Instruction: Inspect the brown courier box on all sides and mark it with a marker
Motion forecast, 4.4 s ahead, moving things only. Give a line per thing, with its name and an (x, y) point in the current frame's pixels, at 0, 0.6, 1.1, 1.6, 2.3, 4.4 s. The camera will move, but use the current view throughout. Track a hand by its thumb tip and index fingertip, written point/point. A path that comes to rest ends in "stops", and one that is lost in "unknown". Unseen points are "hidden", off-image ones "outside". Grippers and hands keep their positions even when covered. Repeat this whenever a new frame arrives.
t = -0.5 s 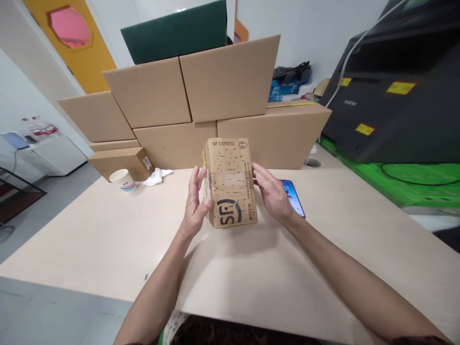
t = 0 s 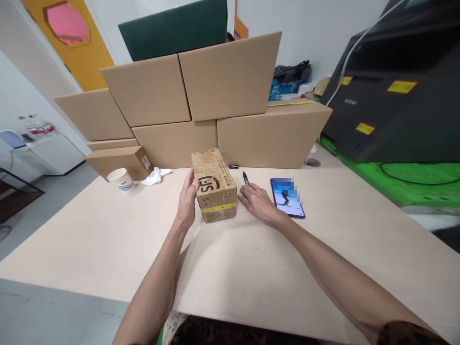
brown SF Express box with yellow tape: (214, 185) (215, 185) (216, 184) (234, 178) (230, 193) (252, 194)
black marker pen: (247, 181) (268, 180) (267, 182) (265, 187) stops
left hand: (197, 180)/(195, 166) (195, 179)/(202, 170) (184, 179)/(212, 178) (206, 188)/(209, 170) (225, 204)/(222, 175) (225, 199)/(224, 174)
right hand: (240, 197)/(238, 195) (248, 192)/(242, 186) (246, 184)/(235, 171) (265, 167)/(258, 152) (243, 175)/(236, 178) unknown

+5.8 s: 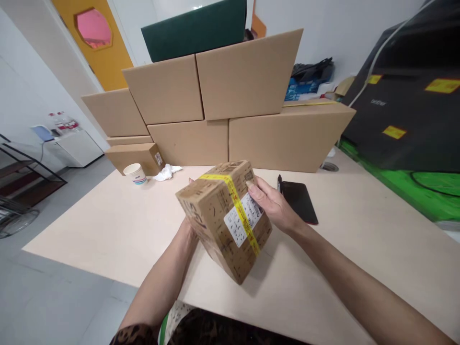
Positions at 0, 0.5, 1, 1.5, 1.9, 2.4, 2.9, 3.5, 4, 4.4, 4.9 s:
brown SF Express box with yellow tape: (226, 218) (218, 208) (219, 196) (253, 185) (263, 181) (261, 175) (272, 177) (248, 173) (250, 181) (234, 186) (237, 188)
right hand: (247, 184)/(238, 173) (241, 193)/(242, 173) (236, 208)/(235, 177) (295, 155)/(270, 155) (316, 144)/(282, 141) (310, 149)/(284, 148) (311, 165)/(285, 164) (268, 178)/(261, 174) (251, 198)/(250, 195) (239, 222)/(238, 227) (261, 180)/(256, 181)

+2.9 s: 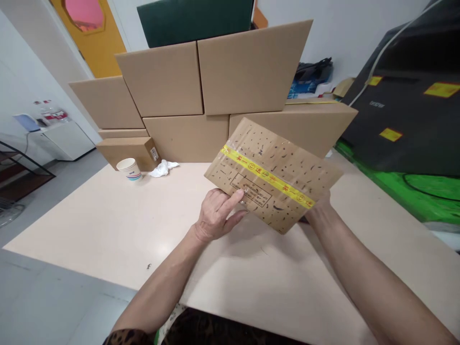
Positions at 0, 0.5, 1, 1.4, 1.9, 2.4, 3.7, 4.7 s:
brown SF Express box with yellow tape: (272, 175) (248, 171) (250, 179) (233, 184) (235, 186) hidden (229, 195) (229, 195)
black marker pen: (282, 190) (282, 190) (282, 190) (282, 190) (282, 190) (282, 190) (272, 143) (253, 140)
left hand: (245, 212)/(245, 190) (228, 193)/(211, 167) (210, 181)/(208, 166) (205, 176)/(197, 166) (214, 181)/(199, 175) unknown
right hand: (312, 164)/(286, 163) (268, 177)/(260, 173) (249, 197)/(249, 193) (238, 221)/(236, 226) (261, 179)/(256, 179) (268, 173)/(265, 183) (302, 144)/(303, 147) (282, 149)/(274, 161)

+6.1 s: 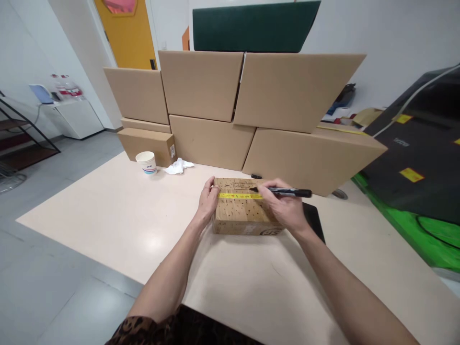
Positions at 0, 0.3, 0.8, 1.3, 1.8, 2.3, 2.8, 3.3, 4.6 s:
black marker pen: (282, 192) (296, 208) (284, 232) (288, 233) stops
smartphone with red edges: (313, 222) (313, 222) (313, 222) (311, 223) (306, 221) (295, 205) (247, 205) (251, 211) (239, 202)
left hand: (217, 185)/(215, 177) (217, 185)/(216, 176) (217, 185)/(216, 175) (218, 184)/(217, 175) (218, 184)/(217, 175) (234, 193)/(245, 185) (246, 202)/(240, 182) (239, 205)/(240, 199) (233, 199)/(232, 190)
right hand: (260, 186)/(260, 193) (284, 206)/(280, 201) (284, 214)/(277, 211) (290, 210)/(317, 203) (293, 209)/(305, 207) (300, 192)/(297, 184) (259, 192)/(264, 185) (268, 201)/(268, 196) (258, 196)/(256, 193)

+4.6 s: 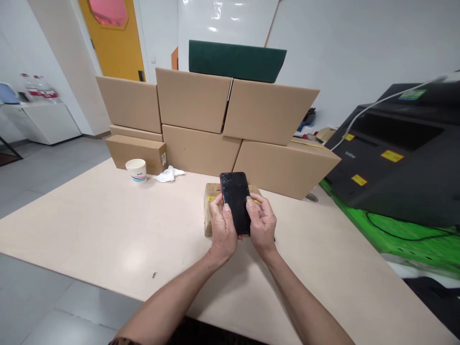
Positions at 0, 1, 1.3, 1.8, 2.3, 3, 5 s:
brown SF Express box with yellow tape: (233, 209) (233, 209) (233, 209) (233, 209) (233, 209) (233, 209) (241, 194)
smartphone with red edges: (236, 202) (239, 203) (264, 208) (296, 221) (290, 221) (290, 222) (299, 222)
left hand: (227, 203)/(224, 195) (229, 202)/(226, 196) (236, 204)/(230, 195) (219, 193)/(215, 187) (214, 190)/(212, 184) (204, 185)/(203, 181) (209, 187)/(213, 178)
right hand: (248, 200)/(246, 197) (250, 204)/(245, 203) (273, 211)/(271, 211) (300, 221)/(305, 224) (294, 221)/(297, 224) (291, 224)/(294, 227) (282, 189)/(265, 191)

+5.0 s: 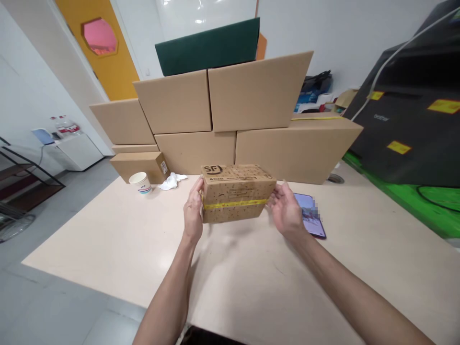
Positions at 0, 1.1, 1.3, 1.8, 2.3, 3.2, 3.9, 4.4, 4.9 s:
brown SF Express box with yellow tape: (236, 194) (237, 191) (238, 188) (239, 190) (241, 188) (240, 199) (236, 194) (249, 193) (248, 187)
left hand: (199, 193)/(205, 181) (199, 189)/(210, 193) (210, 194)/(207, 195) (212, 197)/(209, 187) (188, 190)/(201, 185) (218, 200)/(213, 192) (202, 190)/(206, 183) (194, 189)/(210, 190) (201, 194)/(204, 186)
right hand: (284, 180)/(268, 185) (274, 183)/(266, 182) (275, 182)/(267, 181) (273, 182)/(267, 181) (299, 176)/(283, 187) (271, 183)/(270, 184) (274, 185)/(268, 178) (282, 184)/(279, 167) (289, 174)/(281, 171)

